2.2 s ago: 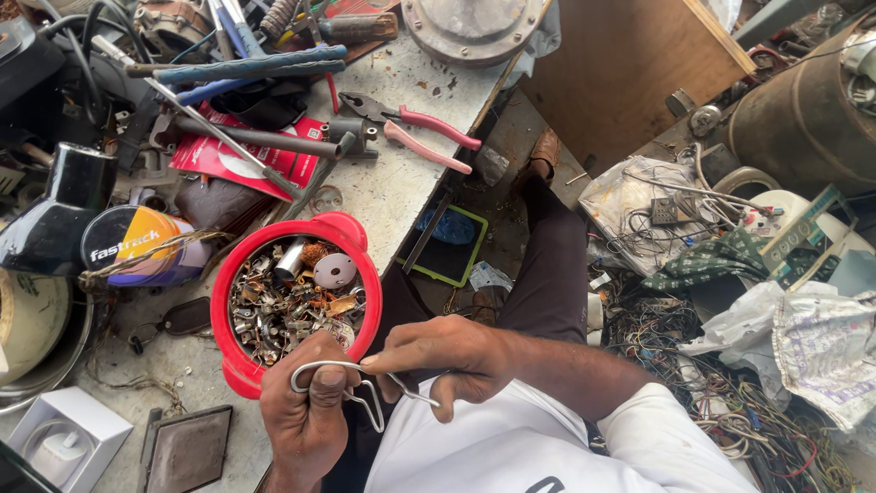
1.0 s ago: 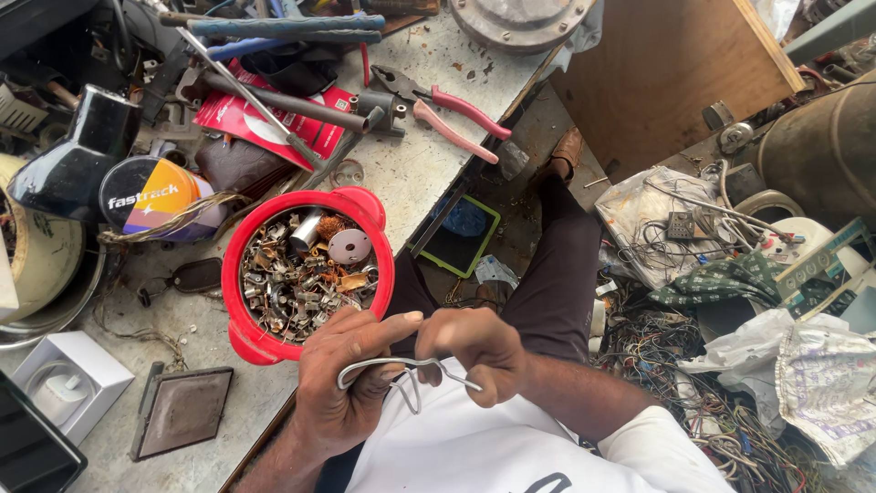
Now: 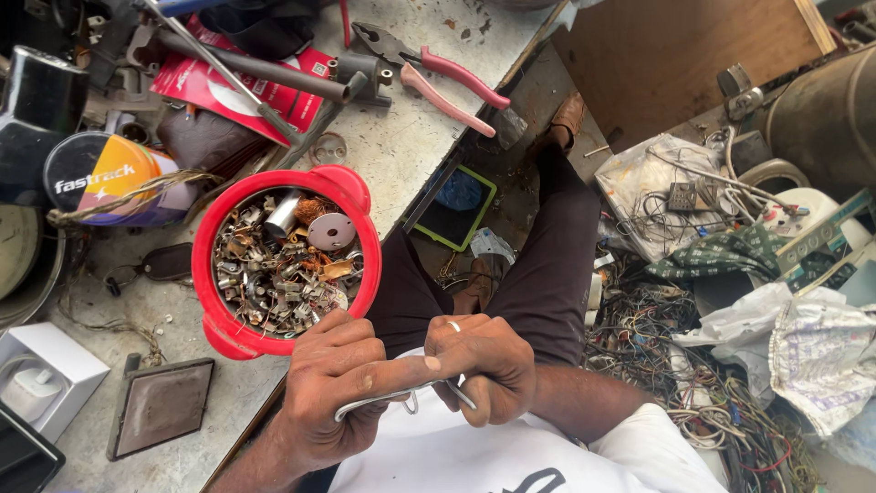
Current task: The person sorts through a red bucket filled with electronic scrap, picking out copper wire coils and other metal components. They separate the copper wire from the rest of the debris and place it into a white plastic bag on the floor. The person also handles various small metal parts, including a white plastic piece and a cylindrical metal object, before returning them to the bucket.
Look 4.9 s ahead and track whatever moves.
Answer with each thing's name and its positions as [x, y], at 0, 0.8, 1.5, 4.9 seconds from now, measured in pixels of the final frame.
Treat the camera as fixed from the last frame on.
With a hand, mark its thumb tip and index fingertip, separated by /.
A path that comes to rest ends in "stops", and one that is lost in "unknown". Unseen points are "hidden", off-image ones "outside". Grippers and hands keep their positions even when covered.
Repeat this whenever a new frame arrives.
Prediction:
bent silver metal wire: [408, 393] [411, 376] [458, 301] hidden
left hand: [414, 383]/[432, 357] [439, 370]/[435, 346] [459, 322]/[424, 264] [293, 306]/[283, 293]
right hand: [459, 379]/[428, 372] [460, 361]/[434, 362] [490, 278]/[454, 282] outside

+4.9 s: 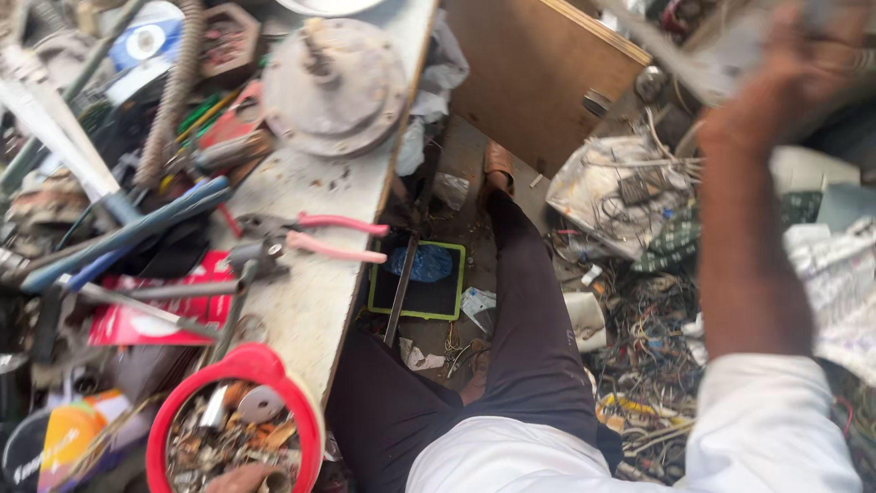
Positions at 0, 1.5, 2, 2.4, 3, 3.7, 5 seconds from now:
brass fitting: [274, 483] [255, 480] [239, 479] [241, 481] [277, 415] [518, 164] hidden
left hand: [286, 475]/[278, 463] [269, 484]/[237, 471] [245, 484]/[212, 474] [255, 490]/[214, 488] [258, 489]/outside unknown
right hand: [781, 27]/[805, 11] [446, 4]/outside [298, 440]/[272, 419] [270, 472]/[227, 470] [292, 433]/[271, 407] [509, 177]/[527, 153] [495, 124]/[496, 118]

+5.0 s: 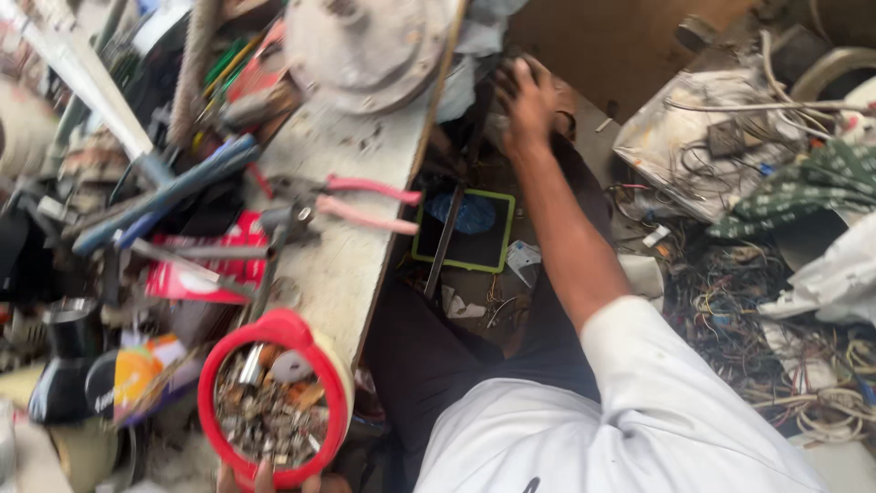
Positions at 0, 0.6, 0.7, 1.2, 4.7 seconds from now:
round pale disc with center hole: [292, 366] [292, 366] [286, 358] [311, 366] hidden
left hand: [318, 470]/[269, 453] [302, 462]/[251, 458] [305, 459]/[257, 455] [313, 457]/[278, 462] [285, 428]/[258, 434]
right hand: [522, 54]/[523, 47] [312, 355]/[292, 357] [293, 355]/[267, 352] [323, 362]/[310, 380] [295, 249]/[257, 268]

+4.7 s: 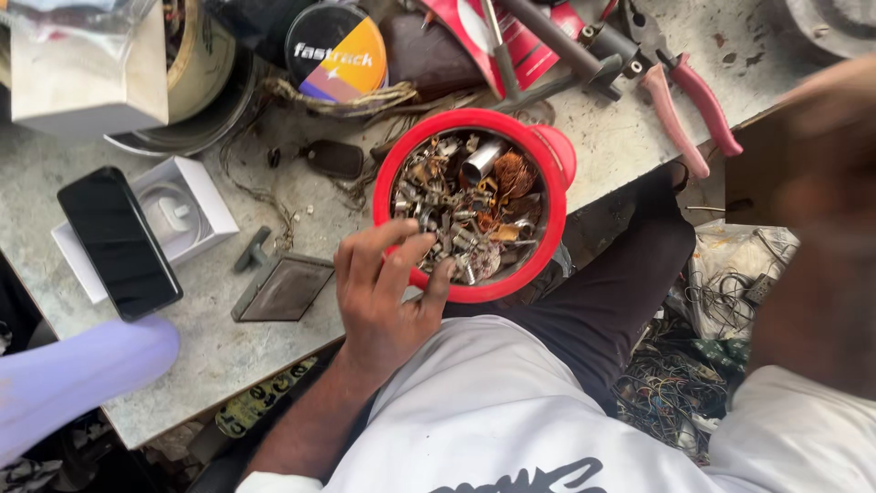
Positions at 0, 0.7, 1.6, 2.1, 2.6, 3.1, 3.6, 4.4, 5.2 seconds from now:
shiny metal cylinder: [482, 159] [499, 193] [529, 260] hidden hidden hidden hidden hidden hidden
tangled ball of copper wire: [512, 174] [512, 174] [512, 174] [512, 174] [512, 174] [512, 174] [525, 193] [431, 240] [361, 236]
orange copper wire coil: hidden [474, 183] [474, 183] [474, 183] [474, 183] [474, 183] [474, 183] [474, 183] [492, 219]
left hand: [445, 262]/[428, 245] [455, 274]/[424, 242] [535, 294]/[512, 259] [480, 291]/[460, 263] [471, 287]/[455, 270] [440, 277]/[423, 235] [450, 273]/[434, 222] [443, 278]/[428, 204] [341, 260]/[353, 222]
right hand: [702, 138]/[698, 124] [514, 212]/[491, 177] [523, 281]/[501, 240] outside outside [606, 221]/[607, 216] [533, 220]/[520, 187] [524, 206]/[524, 182] [515, 220]/[479, 200]

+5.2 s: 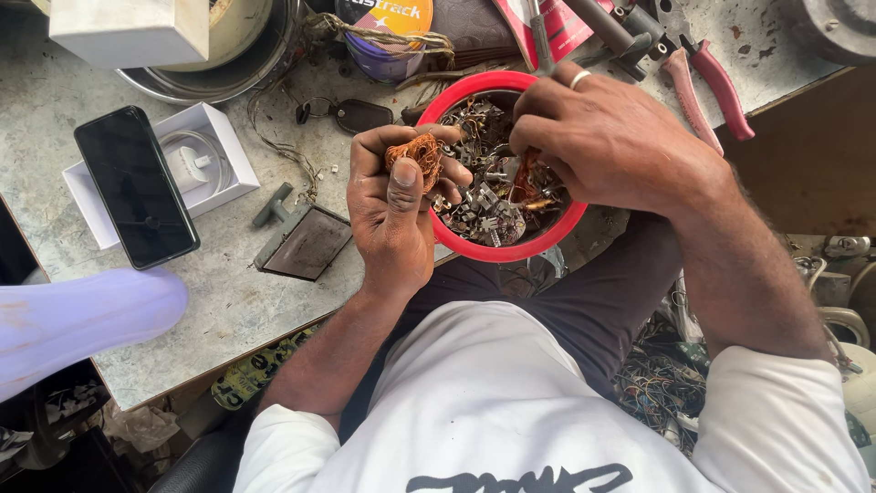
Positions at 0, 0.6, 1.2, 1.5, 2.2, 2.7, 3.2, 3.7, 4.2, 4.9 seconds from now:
tangled ball of copper wire: [415, 160] [424, 169] [456, 200] [468, 207] [476, 216] [486, 222] [494, 225] [489, 216] [465, 209] [501, 213]
orange copper wire coil: [527, 173] [504, 140] [549, 145] [519, 160] [538, 182] [553, 201] [523, 207] [538, 202] [500, 201] [503, 136]
left hand: [403, 169]/[411, 143] [443, 180]/[436, 149] [504, 196]/[486, 132] [530, 206]/[513, 148] [535, 208]/[522, 175] [544, 212]/[544, 183] [546, 218]/[530, 183] [520, 211]/[509, 183] [502, 210]/[500, 173] [515, 168]/[531, 149]
right hand: [555, 166]/[523, 143] [540, 179]/[531, 163] [591, 140]/[606, 108] [558, 155]/[570, 129] [566, 184]/[567, 154] [560, 223]/[568, 177] [568, 212]/[563, 194] [536, 252]/[554, 119] [532, 212]/[544, 184] [592, 194]/[604, 181]

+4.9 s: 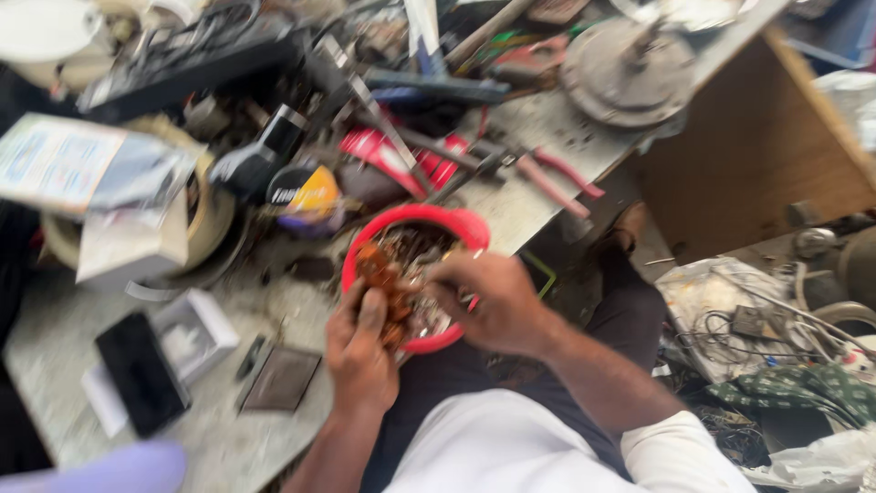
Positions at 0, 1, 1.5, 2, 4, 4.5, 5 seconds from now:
tangled ball of copper wire: [393, 323] [494, 367] [544, 368] [550, 379] hidden hidden hidden
orange copper wire coil: [378, 270] [524, 323] [602, 321] [604, 319] hidden hidden hidden
left hand: [377, 291]/[394, 272] [520, 358]/[528, 346] [562, 340]/[560, 327] [568, 339]/[547, 365] unknown
right hand: [430, 290]/[431, 280] [533, 324]/[522, 279] [617, 322]/[602, 300] [608, 320]/[588, 309] unknown

